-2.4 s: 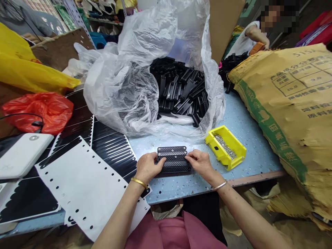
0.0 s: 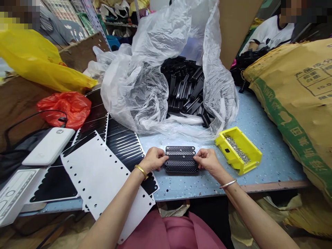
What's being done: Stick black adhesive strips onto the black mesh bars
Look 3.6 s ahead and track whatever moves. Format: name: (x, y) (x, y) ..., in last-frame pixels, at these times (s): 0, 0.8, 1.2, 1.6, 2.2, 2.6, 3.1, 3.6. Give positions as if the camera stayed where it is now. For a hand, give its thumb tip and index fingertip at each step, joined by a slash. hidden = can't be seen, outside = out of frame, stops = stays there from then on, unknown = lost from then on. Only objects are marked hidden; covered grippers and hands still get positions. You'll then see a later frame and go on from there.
left hand: (169, 157)/(164, 162) (177, 152)/(177, 154) (170, 164)/(170, 161) (172, 163)/(165, 167) stops
right hand: (193, 157)/(197, 159) (186, 158)/(184, 160) (189, 164)/(187, 161) (185, 161)/(189, 165) (193, 162)/(199, 165) (194, 162)/(196, 167) (193, 163)/(198, 166) (193, 163)/(199, 167)

